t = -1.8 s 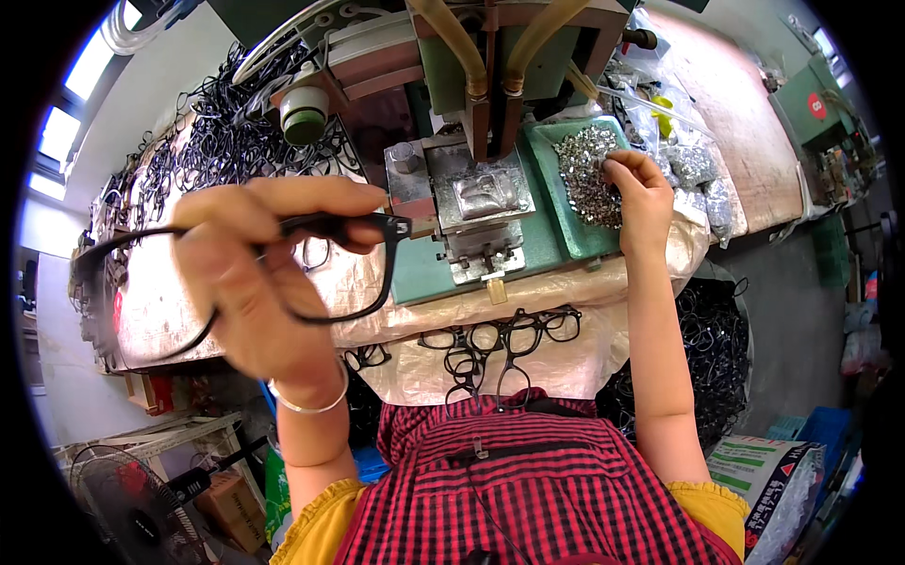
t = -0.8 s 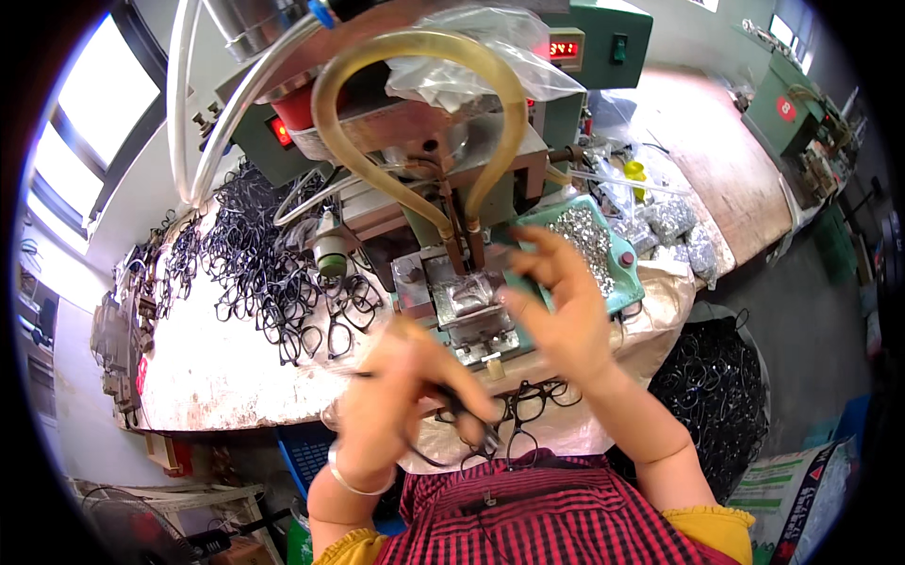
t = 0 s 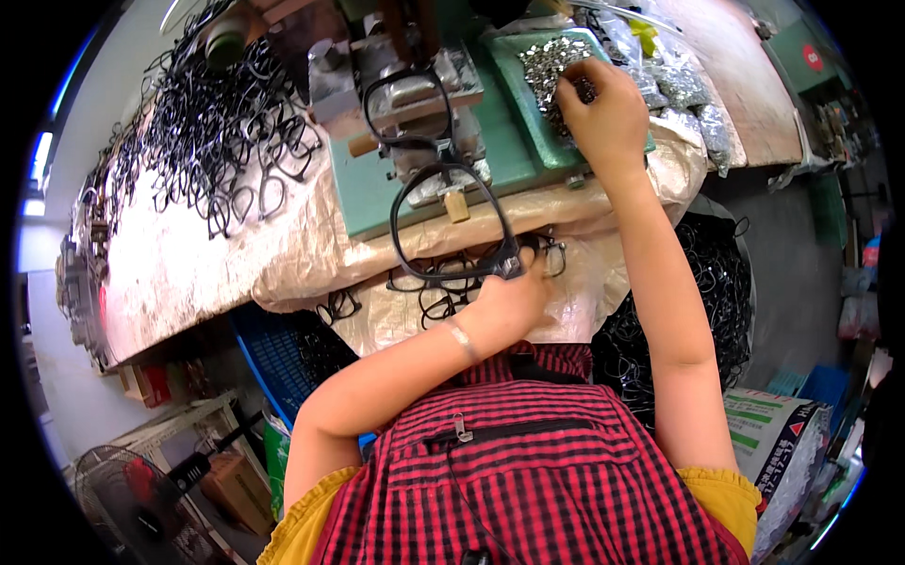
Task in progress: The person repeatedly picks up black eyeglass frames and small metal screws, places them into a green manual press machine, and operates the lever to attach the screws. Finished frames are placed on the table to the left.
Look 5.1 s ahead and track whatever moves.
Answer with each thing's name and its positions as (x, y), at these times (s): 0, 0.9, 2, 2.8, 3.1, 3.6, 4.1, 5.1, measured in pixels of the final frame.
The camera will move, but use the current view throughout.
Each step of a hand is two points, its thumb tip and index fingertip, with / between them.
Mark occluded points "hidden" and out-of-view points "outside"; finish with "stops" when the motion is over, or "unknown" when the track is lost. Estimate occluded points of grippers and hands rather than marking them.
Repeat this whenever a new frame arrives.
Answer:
black eyeglass frame: hidden (242, 184) (440, 181) (440, 174) (440, 174) (440, 174) hidden hidden
black eyeglass frame: hidden hidden hidden (253, 200) (253, 200) (258, 168) (179, 89) (416, 163)
left hand: (546, 308)/(538, 283) (265, 174)/(261, 163) (443, 187)/(449, 159) (203, 224)/(187, 199) (201, 203)/(202, 190) (264, 174)/(261, 178) (155, 113)/(178, 77) (292, 260)/(277, 243)
right hand: (565, 83)/(572, 81) (590, 129)/(591, 112) (608, 53)/(618, 33) (466, 229)/(461, 209) (509, 275)/(505, 262) (553, 98)/(551, 88) (429, 71)/(469, 2) (579, 96)/(583, 86)

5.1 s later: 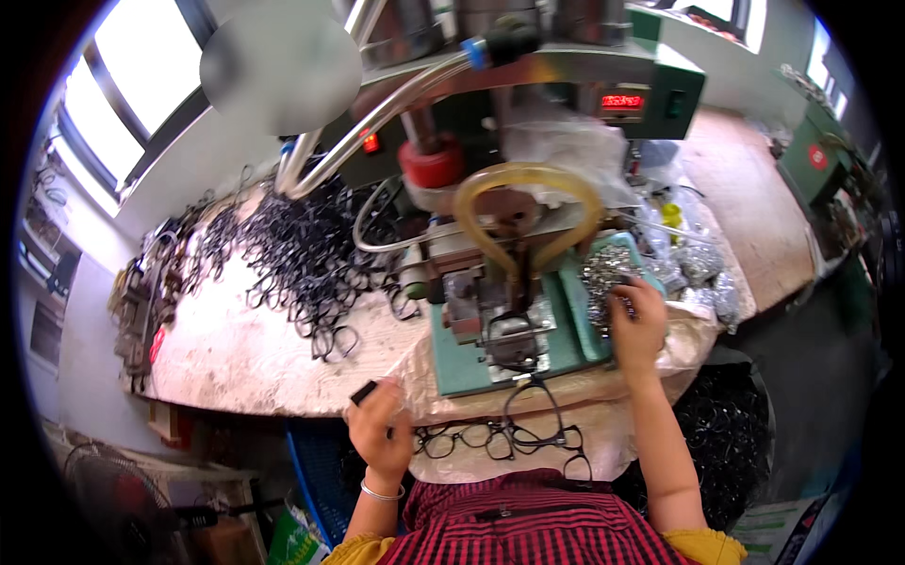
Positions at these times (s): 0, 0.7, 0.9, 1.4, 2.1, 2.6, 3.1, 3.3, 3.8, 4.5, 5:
black eyeglass frame: hidden hidden (340, 299) (337, 334) (531, 373) (524, 377) (524, 377) (524, 377) (524, 377) hidden hidden
black eyeglass frame: hidden hidden hidden hidden hidden hidden hidden (372, 301) (379, 344) (523, 377) (524, 377)
left hand: (404, 402)/(398, 389) (323, 286)/(313, 296) (355, 305)/(336, 308) (330, 337)/(340, 324) (526, 387)/(534, 379) (323, 364)/(324, 358) (400, 322)/(398, 316) (377, 300)/(377, 295) (347, 312)/(368, 321) (522, 343)/(543, 362) (369, 368)/(363, 367)
right hand: (618, 297)/(621, 289) (634, 307)/(635, 299) (617, 331)/(616, 318) (529, 304)/(547, 260) (594, 302)/(597, 294) (643, 285)/(644, 278) (638, 318)/(641, 311) (625, 334)/(629, 324) (530, 303)/(549, 258) (591, 298)/(593, 288) (632, 287)/(634, 280)

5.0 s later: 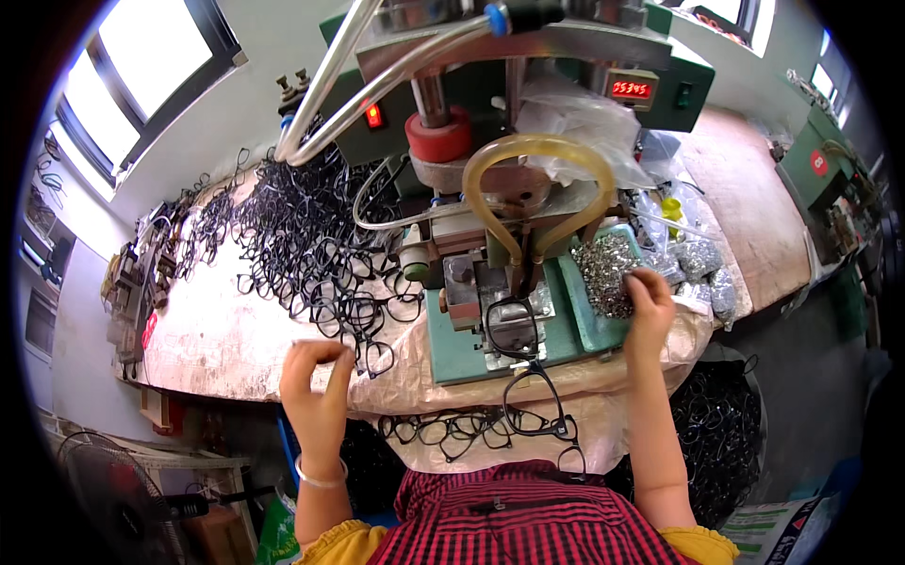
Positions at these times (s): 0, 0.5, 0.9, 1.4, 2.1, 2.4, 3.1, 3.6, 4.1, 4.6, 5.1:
black eyeglass frame: (371, 346) (359, 344) (383, 300) (373, 366) (525, 363) (526, 362) (526, 362) (526, 362) hidden hidden hidden
black eyeglass frame: hidden hidden hidden hidden hidden hidden (309, 305) (361, 316) (517, 357) (516, 360) (523, 363)
left hand: (361, 353)/(355, 352) (375, 324)/(363, 332) (372, 297)/(375, 288) (359, 372)/(365, 360) (507, 384)/(521, 383) (319, 381)/(315, 370) (333, 320)/(329, 313) (348, 302)/(356, 299) (514, 382)/(532, 369) (501, 387)/(514, 376) (336, 303)/(332, 304)
right hand: (630, 277)/(631, 271) (654, 324)/(657, 315) (545, 287)/(552, 269) (522, 293)/(546, 241) (578, 250)/(579, 246) (638, 284)/(636, 278) (656, 327)/(659, 319) (533, 286)/(552, 250) (583, 290)/(586, 267) (602, 264)/(604, 256) (596, 255)/(596, 245)

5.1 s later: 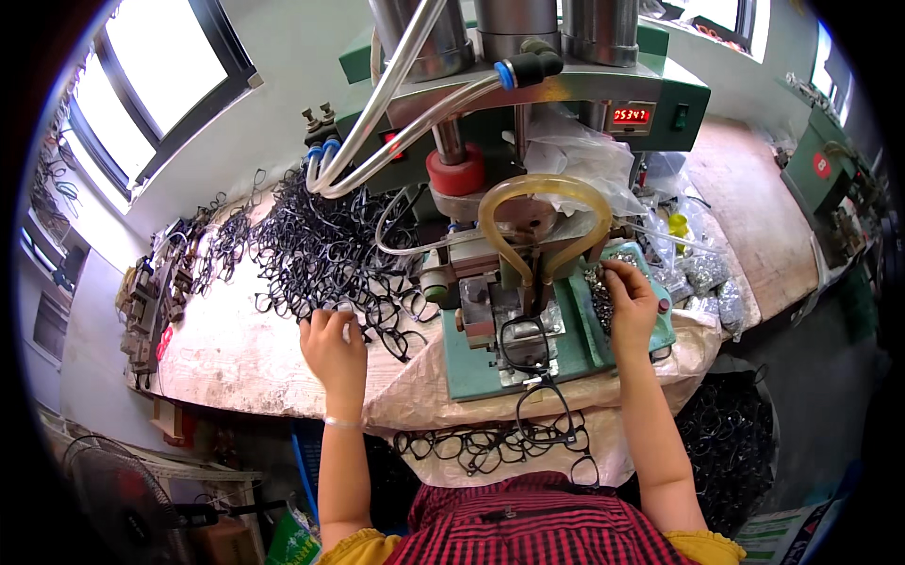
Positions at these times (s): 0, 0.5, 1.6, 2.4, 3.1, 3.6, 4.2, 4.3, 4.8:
black eyeglass frame: hidden (361, 320) (537, 374) (536, 382) (536, 382) hidden hidden hidden hidden
black eyeglass frame: hidden hidden hidden hidden (345, 336) (371, 338) (529, 378) (530, 378) (536, 383)
left hand: (356, 323)/(353, 324) (359, 307)/(354, 304) (534, 398)/(550, 385) (306, 343)/(304, 340) (360, 313)/(358, 326) (369, 349)/(369, 336) (528, 401)/(545, 389) (528, 400)/(544, 387) (294, 294)/(281, 296)
right hand: (607, 276)/(606, 266) (636, 337)/(636, 327) (615, 305)/(621, 294) (624, 280)/(625, 271) (594, 324)/(596, 305) (537, 315)/(554, 268) (601, 313)/(604, 305) (595, 303)/(596, 297) (631, 286)/(631, 277)

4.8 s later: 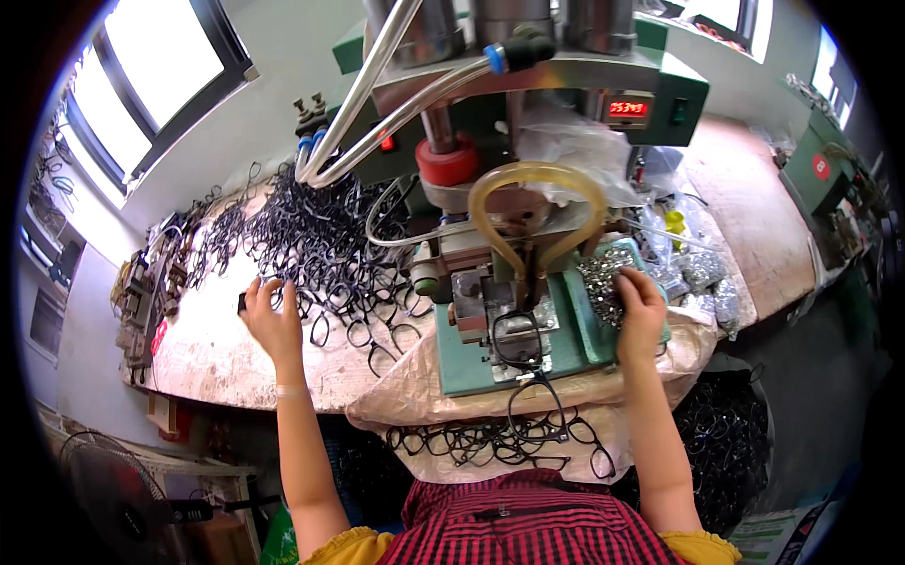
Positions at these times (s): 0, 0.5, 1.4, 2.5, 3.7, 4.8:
black eyeglass frame: hidden hidden (451, 402) (549, 369) hidden hidden
black eyeglass frame: hidden hidden hidden hidden (367, 365) (530, 376)
left hand: (289, 285)/(276, 287) (326, 305)/(333, 305) (452, 414)/(459, 410) (291, 330)/(290, 330) (352, 383)/(361, 356) (331, 362)/(335, 353)
right hand: (627, 282)/(627, 272) (652, 342)/(655, 331) (540, 319)/(548, 268) (620, 277)/(618, 267) (531, 307)/(551, 256) (619, 284)/(620, 277)

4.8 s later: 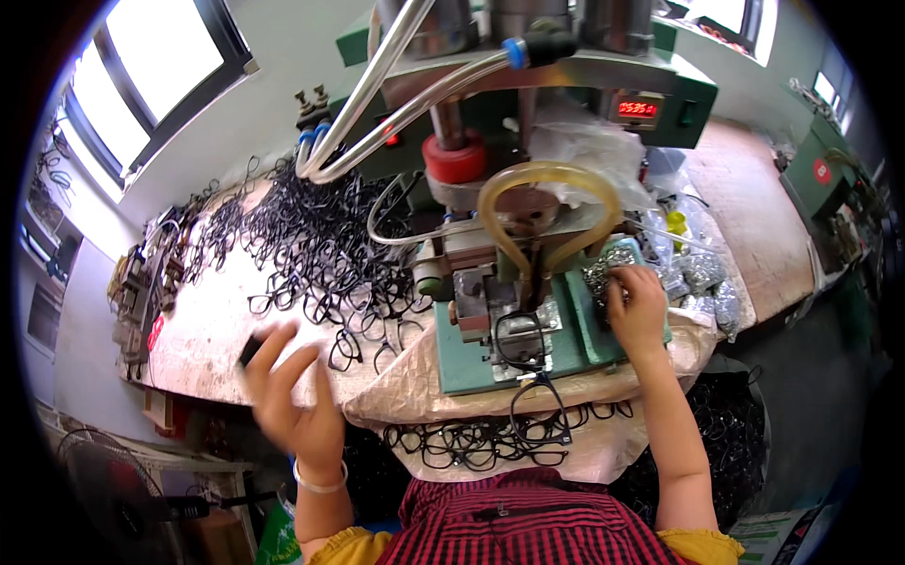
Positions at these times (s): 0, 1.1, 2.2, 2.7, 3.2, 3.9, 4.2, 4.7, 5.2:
black eyeglass frame: hidden (396, 347) (528, 376) (528, 376) (528, 376) hidden hidden hidden hidden
black eyeglass frame: hidden hidden hidden hidden (369, 306) (370, 342) (520, 373) stops
left hand: (325, 365)/(328, 356) (362, 321)/(397, 339) (425, 406)/(423, 401) (362, 323)/(361, 319) (372, 293)/(367, 279) (379, 331)/(396, 333) (536, 354)/(546, 373) (454, 410)/(464, 408) (416, 310)/(394, 309)
right hand: (618, 282)/(618, 276) (541, 303)/(561, 263) (648, 293)/(642, 289) (618, 298)/(620, 288) (587, 313)/(589, 297) (548, 321)/(557, 279) (609, 300)/(614, 288) (619, 291)/(618, 283) (607, 279)/(608, 269)

